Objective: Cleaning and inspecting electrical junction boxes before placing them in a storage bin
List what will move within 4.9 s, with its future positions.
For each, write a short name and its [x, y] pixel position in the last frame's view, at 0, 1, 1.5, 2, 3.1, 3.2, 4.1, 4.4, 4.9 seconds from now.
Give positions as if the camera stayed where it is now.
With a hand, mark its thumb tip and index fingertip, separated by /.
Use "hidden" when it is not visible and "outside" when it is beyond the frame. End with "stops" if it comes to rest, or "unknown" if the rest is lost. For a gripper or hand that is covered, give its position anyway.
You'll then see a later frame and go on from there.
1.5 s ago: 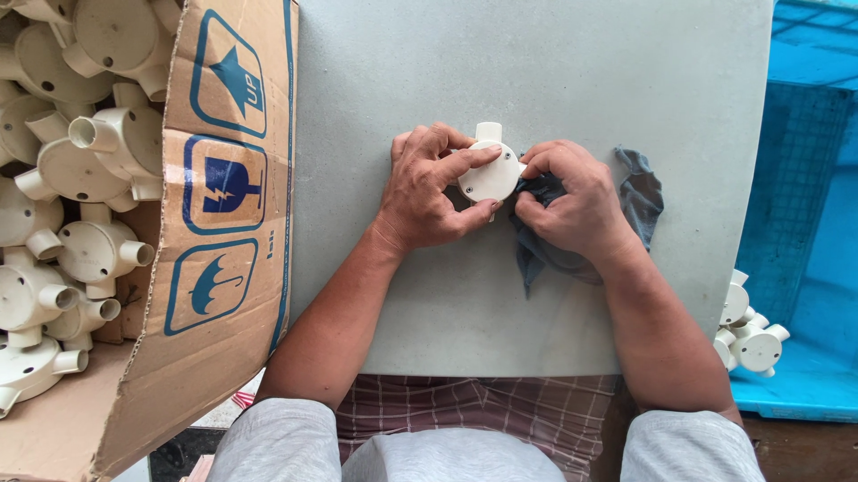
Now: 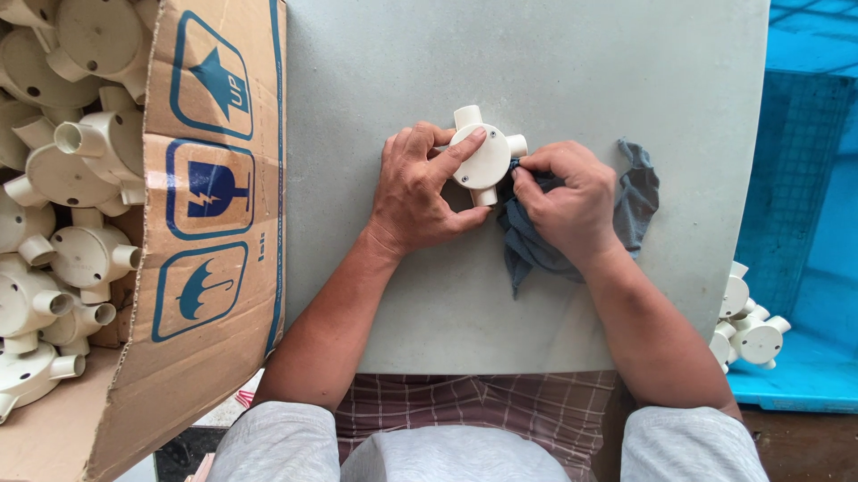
dark blue cloth rag: [570, 228] [564, 246] [562, 243] [567, 238] [564, 227] [565, 228] [563, 229] [567, 227] [567, 223]
right hand: [514, 166]/[522, 167] [516, 210]/[512, 212] [524, 202]/[521, 203] [498, 208]/[489, 205] [528, 176]/[525, 172] [526, 175]/[520, 169] [519, 175]/[517, 170] [516, 175]/[518, 172] [520, 165]/[519, 168]

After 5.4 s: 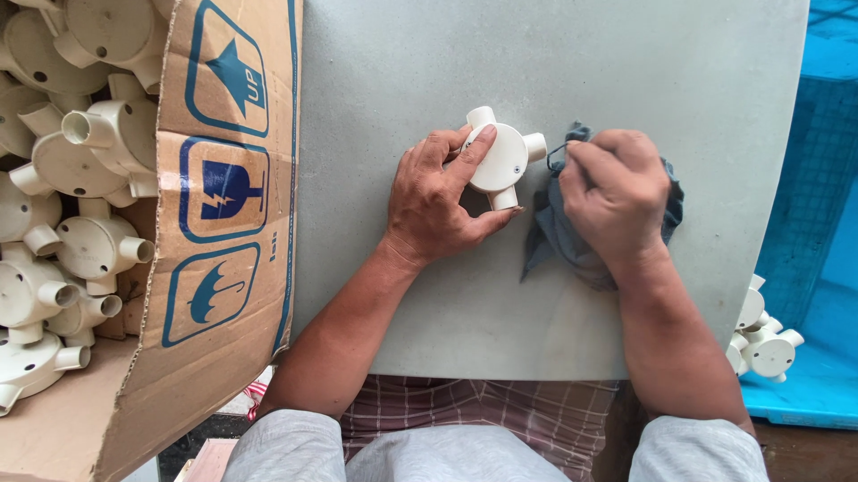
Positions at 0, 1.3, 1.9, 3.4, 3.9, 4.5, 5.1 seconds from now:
dark blue cloth rag: [587, 225] [582, 244] [582, 240] [586, 231] [577, 238] stops
left hand: [514, 207]/[493, 128] [510, 192]/[497, 123] [492, 195]/[503, 140] [504, 212]/[510, 149] [506, 213]/[513, 155] stops
right hand: [573, 148]/[570, 151] [515, 204]/[501, 202] [522, 193]/[514, 192] [551, 168]/[560, 163] [523, 179]/[532, 176] [527, 180]/[532, 177] [535, 180]/[545, 179]

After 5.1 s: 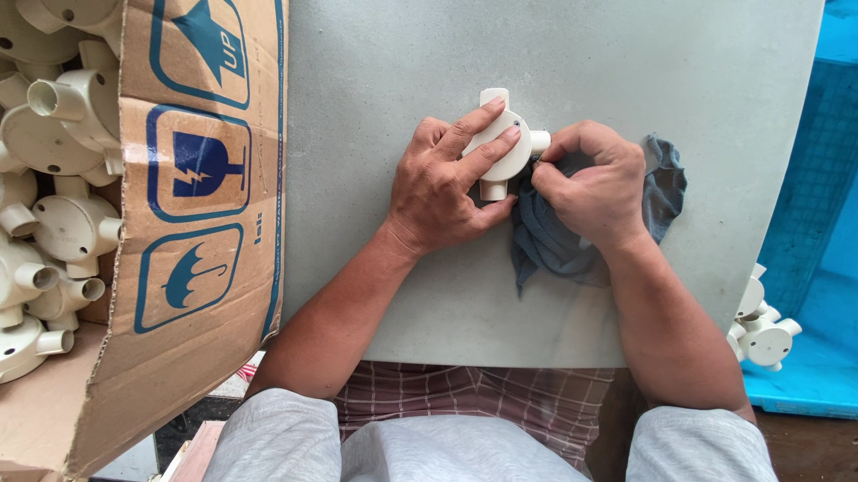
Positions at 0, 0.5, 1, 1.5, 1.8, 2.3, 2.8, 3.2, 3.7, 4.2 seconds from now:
dark blue cloth rag: [579, 225] [582, 224] [584, 222] [579, 228] [581, 230] [586, 197] [583, 196] [572, 186] [556, 178] [565, 201]
left hand: [506, 197]/[518, 136] [508, 196]/[518, 132] [525, 190]/[501, 116] [517, 185]/[505, 118] [510, 183]/[510, 120] [506, 167]/[508, 119] [497, 212]/[478, 98] [480, 209]/[495, 119] [488, 210]/[496, 122] [485, 212]/[506, 123]
right hand: [537, 161]/[547, 160] [562, 149]/[560, 152] [541, 161]/[534, 149] [514, 178]/[512, 171] [506, 183]/[500, 179] [524, 200]/[524, 162] [530, 165]/[519, 132] [544, 169]/[555, 132] [505, 195]/[502, 147] [482, 208]/[497, 192]

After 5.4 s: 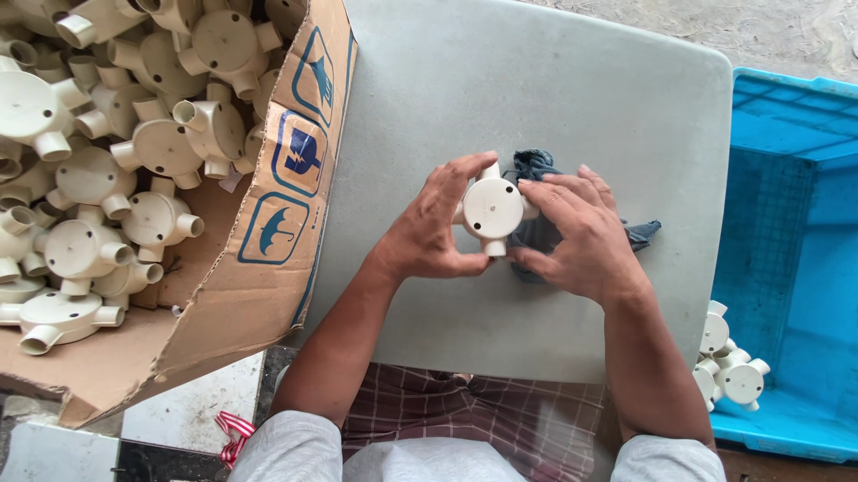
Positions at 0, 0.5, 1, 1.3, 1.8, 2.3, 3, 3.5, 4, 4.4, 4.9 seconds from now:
white four-way junction box: [492, 208] [531, 254] [633, 325] [706, 365] [768, 390] [802, 408] [723, 398] [692, 395] [714, 400] [716, 400] [706, 398]
left hand: [490, 259]/[495, 159] [517, 325]/[506, 216] [615, 397]/[628, 299] [687, 432]/[723, 340] [751, 429]/[820, 367] [790, 416]/outside [728, 392]/[768, 379] [695, 375]/[717, 376] [709, 388]/[735, 391] [708, 392]/[735, 390] [707, 394]/[725, 390]
right hand: [515, 252]/[521, 187] [550, 288]/[564, 249] [652, 372]/[687, 339] [726, 412]/[773, 386] [795, 436]/[835, 416] [828, 441]/outside [745, 431]/[768, 415] [713, 424]/[733, 413] [744, 432]/[768, 421] [741, 421]/[772, 406] [717, 421]/[743, 406]

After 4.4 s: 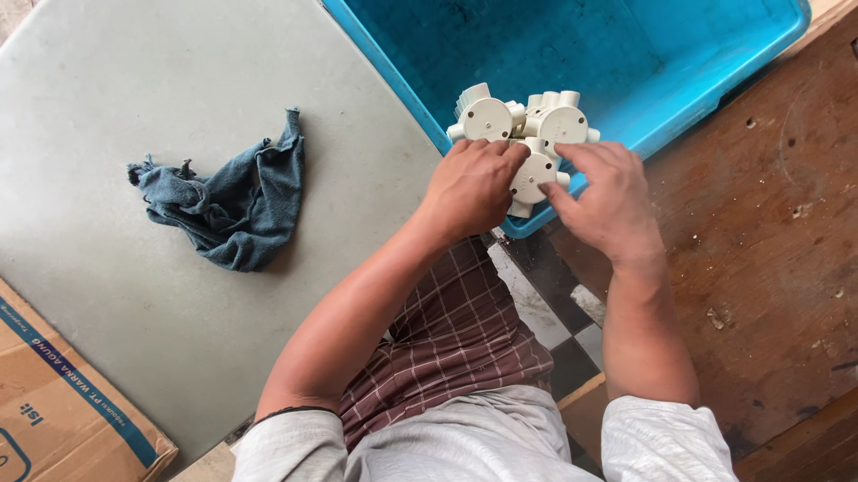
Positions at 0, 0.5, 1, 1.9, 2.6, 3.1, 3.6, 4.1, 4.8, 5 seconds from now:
left hand: [500, 188]/[519, 163] [500, 190]/[511, 172] [508, 204]/[515, 174] [245, 323]/[193, 286] outside outside outside outside outside outside
right hand: [543, 187]/[556, 146] [535, 200]/[545, 165] [539, 198]/[552, 168] [253, 306]/[220, 266] outside outside outside outside outside outside

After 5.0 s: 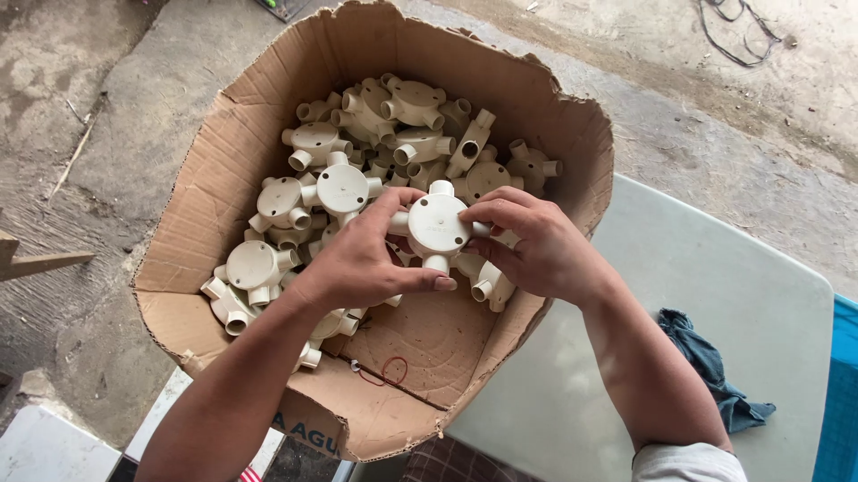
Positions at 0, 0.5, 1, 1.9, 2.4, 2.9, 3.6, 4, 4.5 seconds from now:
dark blue cloth rag: [706, 371] [706, 371] [706, 371] [706, 371] [708, 375] [706, 363] [727, 368] [724, 363] [729, 361]
white four-way junction box: [438, 222] [457, 244] [559, 303] [669, 340] [652, 331] [658, 332] [666, 341] [665, 339] [671, 336]
left hand: [445, 283]/[428, 200] [468, 311]/[441, 214] [581, 393]/[548, 259] [687, 404]/[716, 320] [670, 382]/[680, 311] [658, 368]/[687, 313] [661, 362]/[686, 318] [665, 364]/[682, 316] [658, 366]/[680, 314]
right hand: [470, 243]/[460, 221] [499, 257]/[494, 240] [621, 334]/[626, 325] [712, 365]/[718, 354] [694, 370]/[696, 337] [682, 356]/[694, 336] [706, 342]/[715, 331] [708, 341]/[720, 330] [704, 342]/[713, 332]

